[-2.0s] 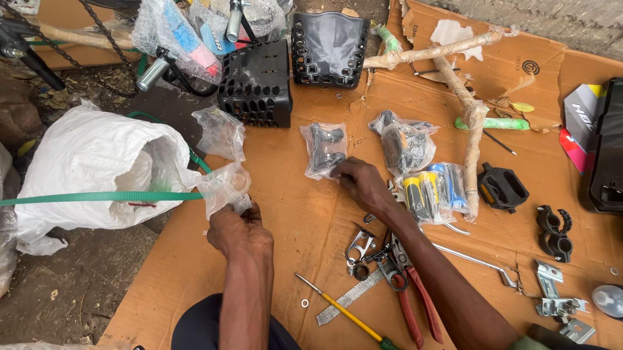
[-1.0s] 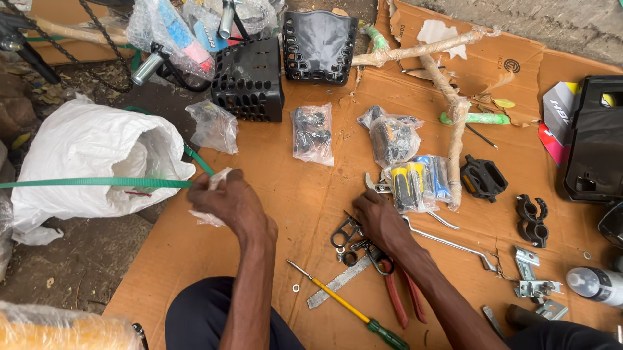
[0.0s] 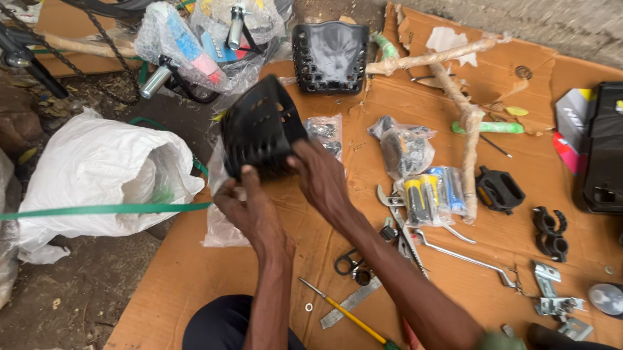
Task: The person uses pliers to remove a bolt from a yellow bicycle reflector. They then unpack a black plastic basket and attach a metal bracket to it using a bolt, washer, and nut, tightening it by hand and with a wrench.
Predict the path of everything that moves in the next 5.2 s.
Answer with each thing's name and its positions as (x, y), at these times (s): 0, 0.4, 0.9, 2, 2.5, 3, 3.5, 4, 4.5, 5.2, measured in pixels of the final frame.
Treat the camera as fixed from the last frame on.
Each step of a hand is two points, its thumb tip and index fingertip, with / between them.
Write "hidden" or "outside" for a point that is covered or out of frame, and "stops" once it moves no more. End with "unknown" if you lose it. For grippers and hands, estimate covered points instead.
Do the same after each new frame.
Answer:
black plastic basket: (263, 129) (330, 189) (335, 193) (341, 184) stops
black metal ring bracket: hidden (420, 300) (414, 334) outside stops
red-handled pliers: (411, 331) (411, 331) (411, 331) (411, 331) (411, 331) (411, 331) (411, 331) (411, 331) (411, 331) (440, 336)
left hand: (249, 173)/(237, 179) (351, 225)/(323, 197) (363, 226)/(345, 219) (422, 256)/(420, 248) (427, 250)/(429, 241) (414, 233)/(404, 243) (410, 232)/(402, 244) (402, 222)/(401, 228) (398, 224)/(394, 224) (393, 222)/(391, 227)
right hand: (295, 161)/(301, 158) (419, 191)/(418, 173) (413, 276)/(412, 266) (406, 267)/(408, 258) (434, 253)/(429, 246) (429, 253)/(430, 239) (418, 253)/(407, 238) (400, 267)/(400, 259) (401, 276)/(395, 269) (401, 284)/(409, 273)

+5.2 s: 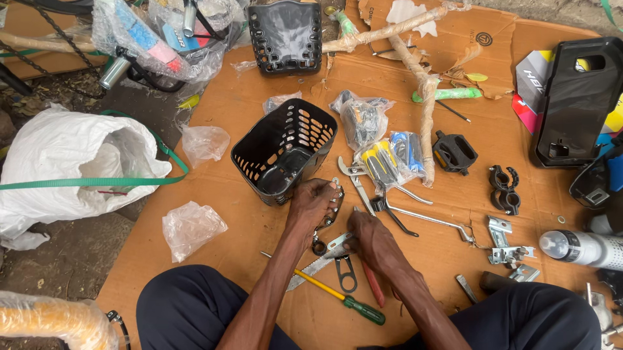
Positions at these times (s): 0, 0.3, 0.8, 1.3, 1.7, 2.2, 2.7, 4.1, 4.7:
black plastic basket: (284, 150) (284, 150) (284, 150) (284, 150) (284, 150) (278, 151) (285, 169) (272, 167) (260, 159)
red-handled pliers: (373, 280) (384, 287) (378, 266) stops
small silver slotted plate: (337, 242) (336, 242) (354, 211) (352, 204) (356, 189) (280, 160) (274, 154) hidden hidden
flat grey metal strip: (313, 268) (318, 285) (313, 291) stops
left hand: (336, 186)/(337, 191) (335, 186)/(336, 191) (339, 187)/(340, 190) (348, 194)/(350, 197) (355, 195)/(354, 190) (278, 165)/(276, 168) (271, 159)/(271, 159) (273, 162)/(275, 154) (259, 165)/(262, 158)
right hand: (348, 243)/(355, 232) (352, 247)/(356, 239) (354, 212)/(359, 210) (354, 205)/(358, 202) (363, 204)/(360, 198) (302, 212)/(321, 180) (265, 234)/(284, 184) (272, 229)/(267, 185) (308, 207)/(309, 194)

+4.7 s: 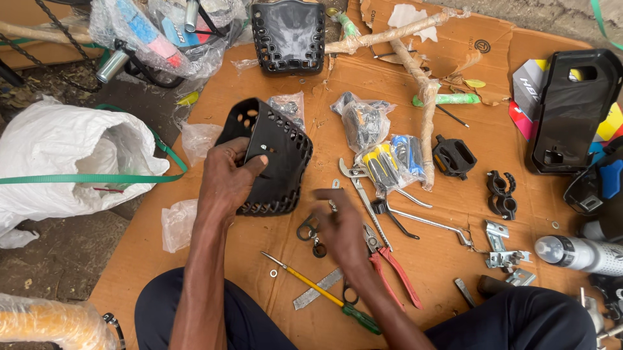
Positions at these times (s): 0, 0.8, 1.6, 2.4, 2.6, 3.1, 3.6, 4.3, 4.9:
black plastic basket: (265, 157) (289, 159) (304, 163) (301, 166) (295, 163) (299, 163) stops
black metal ring bracket: (308, 228) (303, 233) (341, 193) (322, 190) (325, 176) (346, 181) (335, 178) hidden hidden
small silver nut: hidden hidden hidden hidden hidden (356, 165) (333, 162) hidden hidden
left hand: (265, 163)/(267, 157) (270, 139)/(280, 153) (297, 153)/(304, 161) (305, 182)/(310, 170) (301, 173)/(307, 162) (320, 174)/(321, 161) (330, 172)/(327, 163) stops
right hand: (313, 207)/(314, 194) (326, 237)/(310, 224) (350, 201)/(354, 203) (346, 197)/(334, 193) (384, 190)/(382, 186) (365, 159)/(365, 158) (335, 166)/(335, 154) (332, 166)/(336, 160) (333, 176)/(337, 169)

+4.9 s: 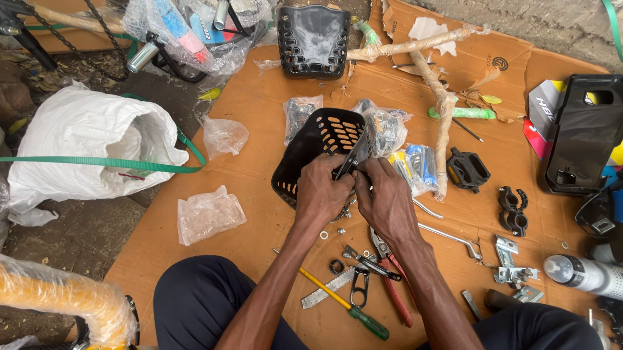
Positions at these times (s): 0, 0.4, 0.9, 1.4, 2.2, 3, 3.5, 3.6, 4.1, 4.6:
black plastic basket: (321, 159) (320, 161) (318, 159) (312, 163) (308, 166) (308, 166) (308, 166) (308, 166) (304, 163) (299, 163)
black metal ring bracket: hidden hidden (315, 140) (301, 143) (296, 152) (296, 152) (296, 152) (296, 152) (295, 150) (288, 153)
red-handled pliers: (389, 268) (389, 268) (389, 268) (404, 302) (390, 274) stops
small silver nut: hidden hidden (302, 136) (296, 140) (287, 146) (287, 146) (287, 146) (287, 146) (285, 145) (281, 145)
small silver nut: hidden hidden hidden hidden (388, 196) (381, 193) (374, 197) hidden hidden hidden
left hand: (352, 174)/(351, 165) (347, 174)/(350, 161) (308, 147)/(307, 142) (292, 146)/(276, 130) (381, 198)/(380, 193) (375, 183)/(366, 194) (375, 177)/(371, 193) (345, 159)/(350, 170) (261, 154)/(266, 164) (261, 154)/(264, 163)
right hand: (356, 176)/(360, 169) (356, 163)/(358, 157) (353, 242)/(344, 235) (352, 242)/(351, 239) (398, 197)/(393, 194) (384, 196)/(377, 186) (380, 191)/(374, 184) (378, 187)/(368, 178) (287, 141)/(298, 136) (290, 145)/(293, 140)

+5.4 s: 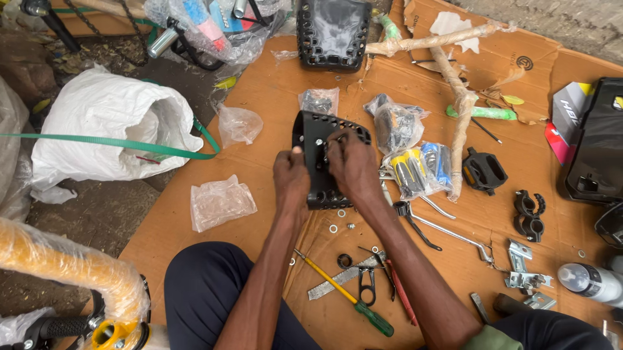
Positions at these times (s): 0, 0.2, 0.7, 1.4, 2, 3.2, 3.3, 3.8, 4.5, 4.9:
black plastic basket: (331, 160) (333, 158) (332, 160) (334, 161) (339, 160) (329, 177) (328, 178) (336, 169) stops
black metal ring bracket: (325, 153) (325, 151) (325, 153) (327, 156) (330, 156) (338, 166) (341, 165) (340, 157) (343, 158) (348, 160)
small silver nut: (319, 142) (320, 139) (320, 141) (323, 143) (327, 143) (326, 159) (326, 161) (323, 159) (325, 161) (330, 163)
small silver nut: hidden hidden hidden hidden hidden hidden hidden hidden (362, 178) (349, 180)
left hand: (298, 146)/(307, 157) (307, 157)/(316, 159) (316, 160)/(324, 164) (328, 175)/(327, 174) (330, 173)/(325, 179) (331, 162)/(336, 162) (335, 165)/(336, 163) (335, 169)/(331, 158) (339, 169)/(333, 163) (341, 173)/(335, 158)
right hand: (333, 143)/(334, 140) (332, 142)/(333, 140) (333, 142)/(337, 141) (335, 145)/(338, 145) (338, 147)/(342, 146) (342, 159)/(341, 157) (349, 162)/(345, 159) (382, 178)/(382, 173) (361, 185)/(362, 173) (350, 185)/(350, 175)

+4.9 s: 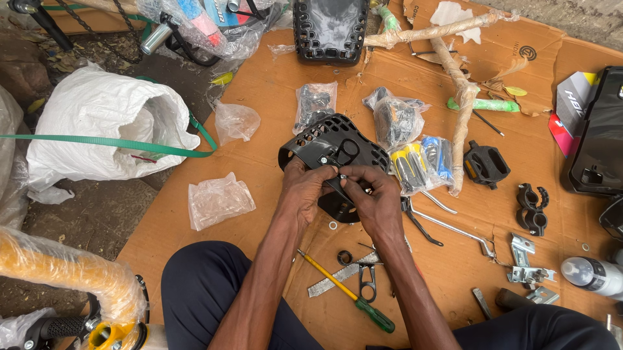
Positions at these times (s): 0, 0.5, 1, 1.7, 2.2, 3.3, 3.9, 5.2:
black plastic basket: (333, 166) (334, 168) (334, 168) (332, 167) (334, 166) (329, 174) (332, 178) (269, 128)
black metal ring bracket: (342, 157) (344, 158) (343, 158) (343, 159) (344, 158) (349, 181) (352, 192) (264, 119)
small silver nut: (323, 159) (325, 161) (325, 161) (324, 161) (325, 159) (352, 165) (356, 176) (248, 111)
small silver nut: (343, 177) (343, 177) (341, 178) (342, 178) (343, 177) (342, 191) (342, 201) (255, 141)
left hand: (335, 170)/(328, 155) (336, 172)/(330, 159) (335, 171)/(329, 157) (335, 170)/(331, 155) (336, 169)/(330, 155) (346, 143)/(332, 176) (349, 148)/(342, 176) (228, 95)/(251, 104)
right hand: (344, 182)/(344, 172) (346, 183)/(346, 174) (346, 184)/(344, 175) (340, 190)/(348, 181) (344, 190)/(352, 181) (373, 179)/(368, 189) (367, 179)/(357, 206) (361, 250)/(359, 245)

